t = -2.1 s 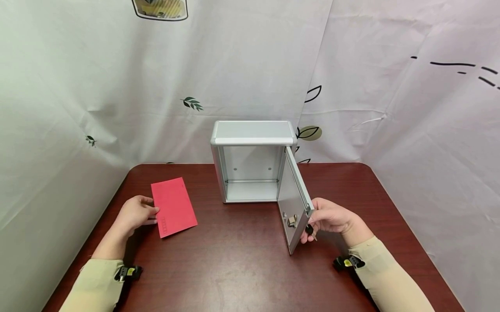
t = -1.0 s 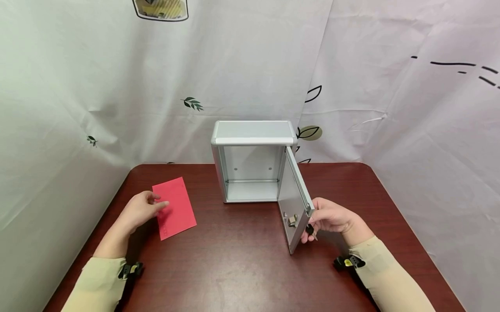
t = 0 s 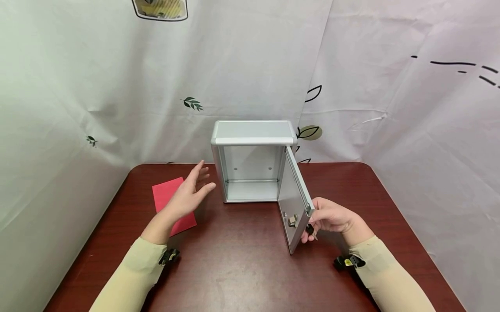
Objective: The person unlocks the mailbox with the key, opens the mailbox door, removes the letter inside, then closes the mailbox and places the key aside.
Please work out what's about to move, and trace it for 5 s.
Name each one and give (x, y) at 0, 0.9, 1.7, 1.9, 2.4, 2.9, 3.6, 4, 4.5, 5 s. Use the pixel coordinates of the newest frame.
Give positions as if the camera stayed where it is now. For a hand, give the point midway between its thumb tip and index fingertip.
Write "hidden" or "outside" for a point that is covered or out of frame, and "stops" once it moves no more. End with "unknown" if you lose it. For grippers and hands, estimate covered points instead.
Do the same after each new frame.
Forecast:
silver mailbox door: (293, 199) (293, 199) (286, 200) (284, 201) (276, 199) (268, 195) (258, 188) (255, 182) (254, 179) (254, 176)
bunch of black-headed keys: (309, 228) (309, 228) (299, 231) (295, 232) (282, 231) (267, 227) (248, 216) (242, 208) (239, 202) (237, 197)
left hand: (204, 173) (213, 167) stops
right hand: (304, 228) (303, 228) (294, 231) (289, 232) (274, 231) (258, 226) (239, 212) (233, 205) (229, 197) (228, 191)

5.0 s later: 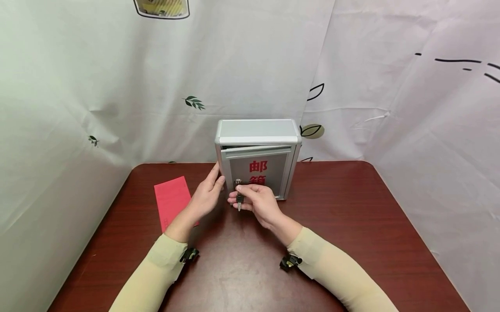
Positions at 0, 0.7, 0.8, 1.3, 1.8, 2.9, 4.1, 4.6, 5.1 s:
bunch of black-headed keys: (240, 196) (239, 193) (239, 193) (238, 192) (239, 192) (239, 190) (239, 183) stops

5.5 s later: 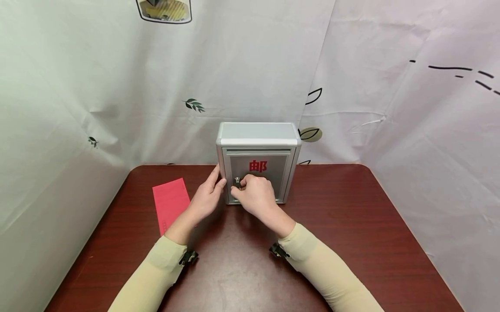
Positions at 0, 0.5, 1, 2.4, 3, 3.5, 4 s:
bunch of black-headed keys: (238, 185) (238, 187) (237, 193) (257, 226) (258, 227) (259, 226) (256, 224)
right hand: (233, 188) (233, 192) (232, 198) (251, 225) (252, 226) stops

